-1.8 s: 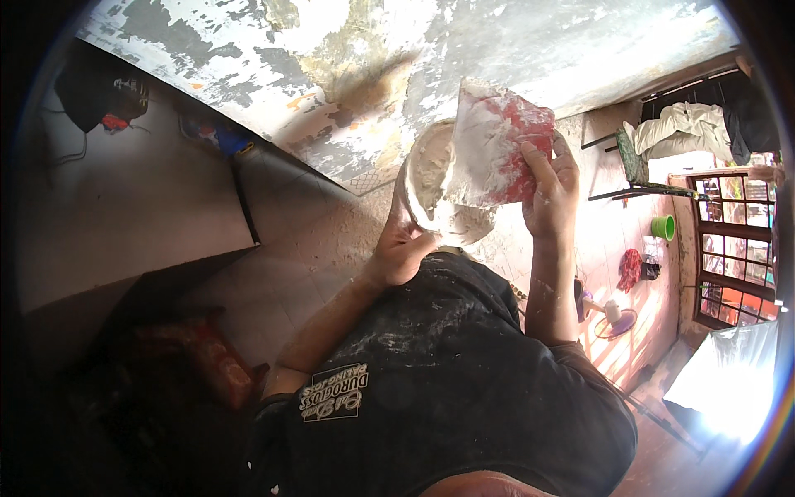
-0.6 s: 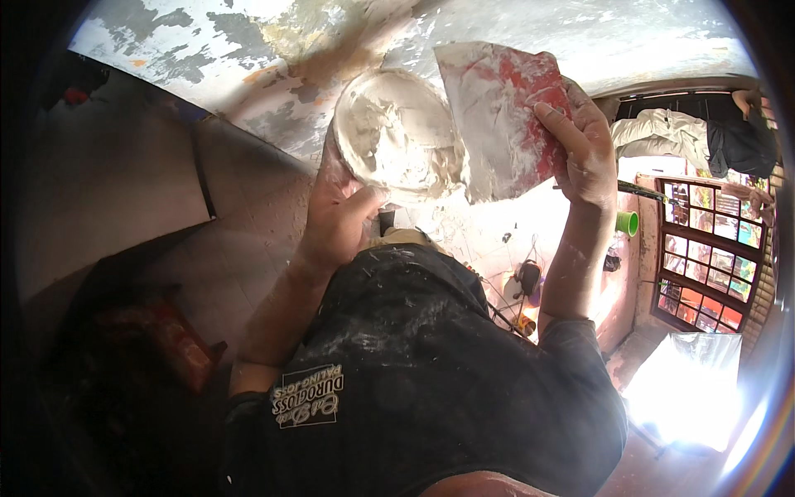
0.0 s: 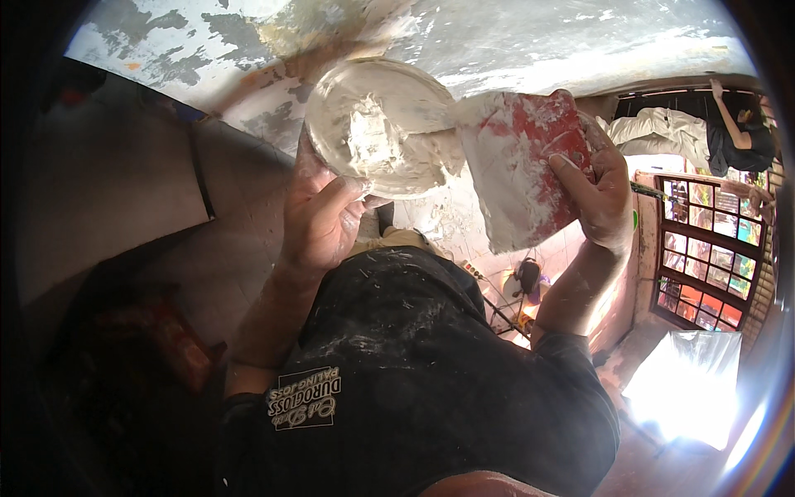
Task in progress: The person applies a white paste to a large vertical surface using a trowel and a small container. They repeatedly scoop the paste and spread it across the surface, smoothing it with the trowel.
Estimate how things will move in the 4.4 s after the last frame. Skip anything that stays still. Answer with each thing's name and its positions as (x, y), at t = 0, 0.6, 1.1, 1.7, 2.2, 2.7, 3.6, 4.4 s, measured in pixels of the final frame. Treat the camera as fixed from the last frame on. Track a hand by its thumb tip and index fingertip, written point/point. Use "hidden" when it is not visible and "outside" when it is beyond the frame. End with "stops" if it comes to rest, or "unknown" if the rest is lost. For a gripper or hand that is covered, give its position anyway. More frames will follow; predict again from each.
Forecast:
red flat plastering trowel: (524, 164) (514, 176) (497, 190) (477, 160) (471, 143) (475, 123) hidden hidden
small round paste container with putty knife: (383, 128) (388, 128) (409, 124) (409, 142) (414, 156) (421, 174) (379, 162) (342, 171)
left hand: (354, 178)/(349, 108) (380, 172)/(355, 101) (411, 172)/(376, 98) (431, 209)/(386, 112) (428, 218)/(393, 124) (433, 218)/(401, 138) (355, 218)/(339, 145) (326, 209)/(309, 154)
right hand: (554, 156)/(558, 113) (537, 164)/(534, 117) (524, 171)/(502, 140) (512, 148)/(516, 108) (508, 134)/(513, 102) (507, 118)/(510, 91) unknown

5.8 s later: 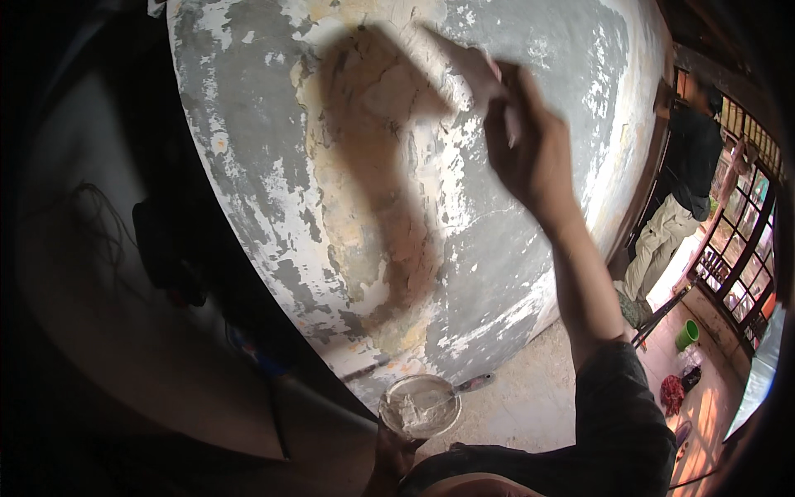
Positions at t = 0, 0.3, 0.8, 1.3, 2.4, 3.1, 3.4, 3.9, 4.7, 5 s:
red flat plastering trowel: (470, 68) (430, 47) (420, 123) (528, 84) (412, 130) (448, 277) (421, 78) (430, 242) (428, 287) (423, 60)
small round paste container with putty knife: (420, 406) (431, 404) (437, 399) (423, 400) (424, 398) (414, 403) (399, 405) (406, 404) (409, 403) (416, 395)
left hand: (408, 431)/(396, 403) (418, 433)/(404, 401) (422, 426)/(410, 392) (408, 430)/(400, 401) (408, 430)/(398, 402) (398, 429)/(393, 406) (382, 435)/(375, 411) (396, 435)/(385, 411) (395, 432)/(385, 406) (397, 420)/(394, 399)
right hand: (498, 100)/(485, 65) (466, 82)/(430, 37) (445, 152)/(414, 115) (529, 105)/(521, 76) (460, 147)/(404, 129) (465, 281)/(435, 273) (476, 99)/(425, 70) (462, 251)/(418, 251) (462, 296)/(428, 284) (469, 81)/(441, 50)

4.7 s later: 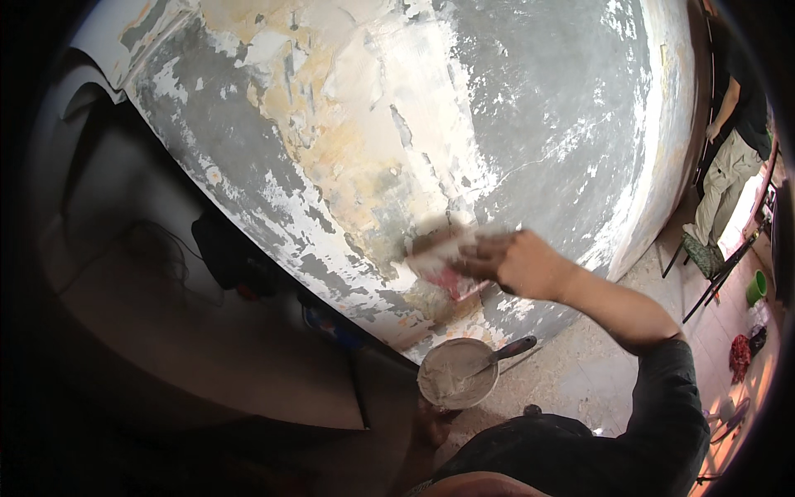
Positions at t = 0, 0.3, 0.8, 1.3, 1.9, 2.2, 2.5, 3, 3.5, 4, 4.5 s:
red flat plastering trowel: (450, 261) (357, 34) (436, 25) (347, 20) outside (235, 158) (415, 53) (330, 20) (280, 54) (426, 98) (423, 50)
small round paste container with putty knife: (458, 374) (467, 365) (438, 373) (427, 377) (423, 376) (422, 375) (438, 380) (441, 380) (440, 380) (433, 377) (448, 374)
left hand: (442, 405)/(436, 378) (446, 392)/(446, 369) (416, 392)/(421, 369) (401, 390)/(414, 365) (397, 389)/(411, 365) (395, 390)/(406, 366) (407, 395)/(423, 369) (411, 397)/(427, 370) (412, 392)/(427, 367) (405, 392)/(416, 366) (417, 391)/(428, 363)
right hand: (490, 266)/(449, 258) (417, 35)/(373, 14) (433, 33)/(438, 16) (352, 24)/(369, 26) (384, 20)/(389, 7) (262, 201)/(250, 168) (416, 84)/(419, 77) (320, 54)/(338, 37) (302, 96)/(299, 82) (416, 127)/(431, 136) (429, 77)/(436, 86)

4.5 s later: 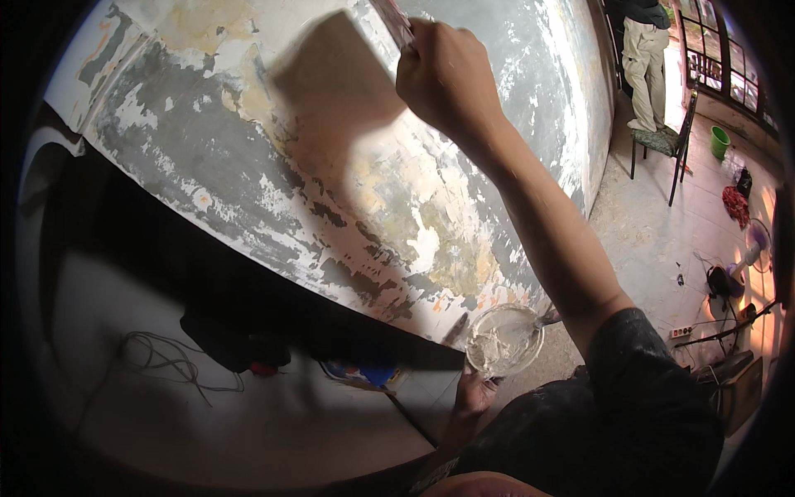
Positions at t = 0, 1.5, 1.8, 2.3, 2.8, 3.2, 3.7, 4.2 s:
red flat plastering trowel: (393, 22) (346, 119) (325, 153) (377, 143) (428, 141) (448, 151) (378, 212) (307, 291)
small round paste container with putty knife: (504, 340) (488, 354) (489, 354) (490, 355) (491, 358) (484, 360) (472, 372) (465, 394)
left hand: (485, 371)/(480, 342) (469, 383)/(466, 357) (475, 382)/(470, 357) (478, 393)/(477, 368) (478, 389)/(486, 371) (470, 389)/(477, 367) (457, 401)/(468, 385) (455, 400)/(465, 380)
right hand: (404, 42)/(410, 50) (369, 166)/(357, 139) (359, 198)/(348, 161) (402, 185)/(396, 169) (440, 175)/(430, 154) (453, 167)/(451, 162) (385, 232)/(370, 206) (357, 336)/(326, 294)

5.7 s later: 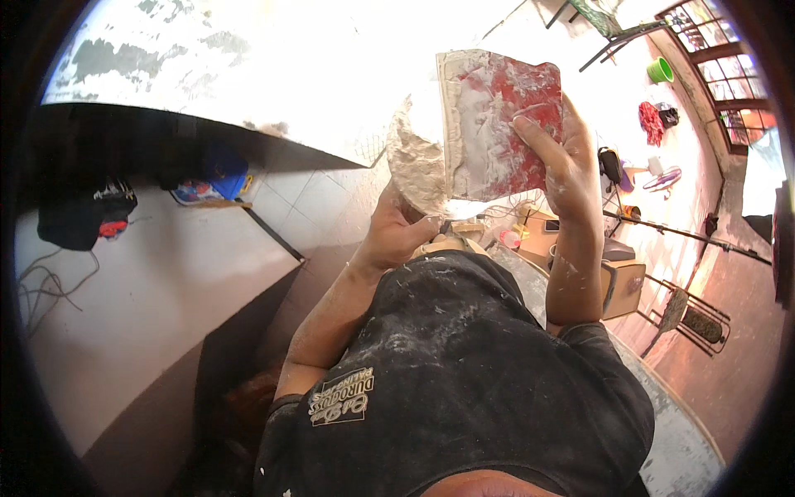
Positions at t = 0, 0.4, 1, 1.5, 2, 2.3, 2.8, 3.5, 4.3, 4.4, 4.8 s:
red flat plastering trowel: (499, 124) (496, 122) (486, 107) (527, 69) outside outside outside outside outside outside outside
small round paste container with putty knife: (429, 155) (442, 167) (467, 184) (415, 148) (298, 190) (269, 190) (245, 192) (234, 198) (247, 186) stops
left hand: (438, 217)/(434, 162) (468, 217)/(460, 156) (468, 216)/(465, 157) (409, 207)/(396, 161) (287, 235)/(286, 210) (272, 238)/(270, 215) (244, 233)/(234, 204) (237, 238)/(223, 205) (231, 225)/(233, 190) stops
right hand: (522, 117)/(521, 84) (518, 115)/(516, 80) (505, 99)/(504, 74) (532, 36)/(528, 29) outside outside outside outside outside outside outside

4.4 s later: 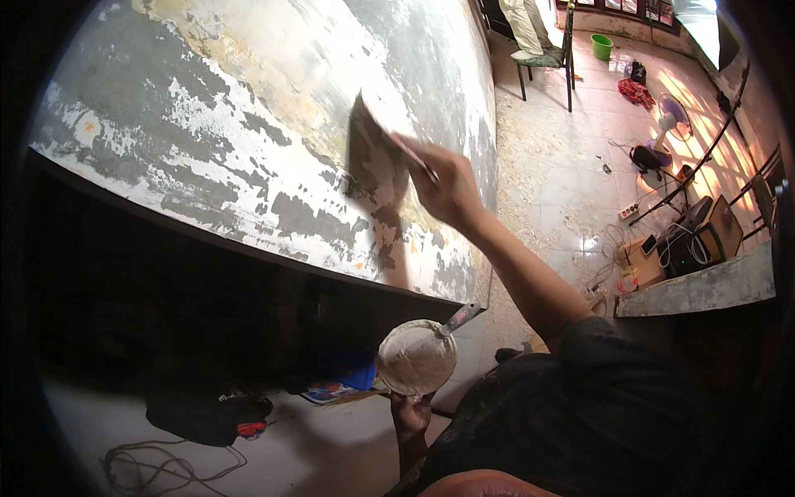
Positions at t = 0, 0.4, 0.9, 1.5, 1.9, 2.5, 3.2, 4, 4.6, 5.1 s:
red flat plastering trowel: (397, 139) (381, 97) (419, 86) (466, 150) (448, 153) (508, 77) (394, 116) (392, 102) (367, 134) (393, 93)
small round paste container with putty knife: (416, 357) (419, 352) (419, 353) (420, 352) (422, 361) (453, 338) (476, 352) (463, 350) (467, 335) (470, 331)
left hand: (417, 394)/(401, 364) (417, 388)/(403, 363) (417, 389)/(404, 361) (418, 389)/(406, 362) (429, 394)/(412, 374) (473, 368)/(446, 357) (502, 379)/(476, 375) (487, 379)/(465, 372) (494, 371)/(466, 362) (495, 361)/(465, 353)
right hand: (408, 156)/(396, 134) (379, 134)/(386, 94) (418, 113)/(413, 93) (487, 144)/(484, 119) (488, 185)/(475, 140) (516, 89)/(511, 78) (421, 118)/(408, 96) (409, 109)/(402, 101) (389, 139)/(371, 121) (415, 97)/(408, 93)

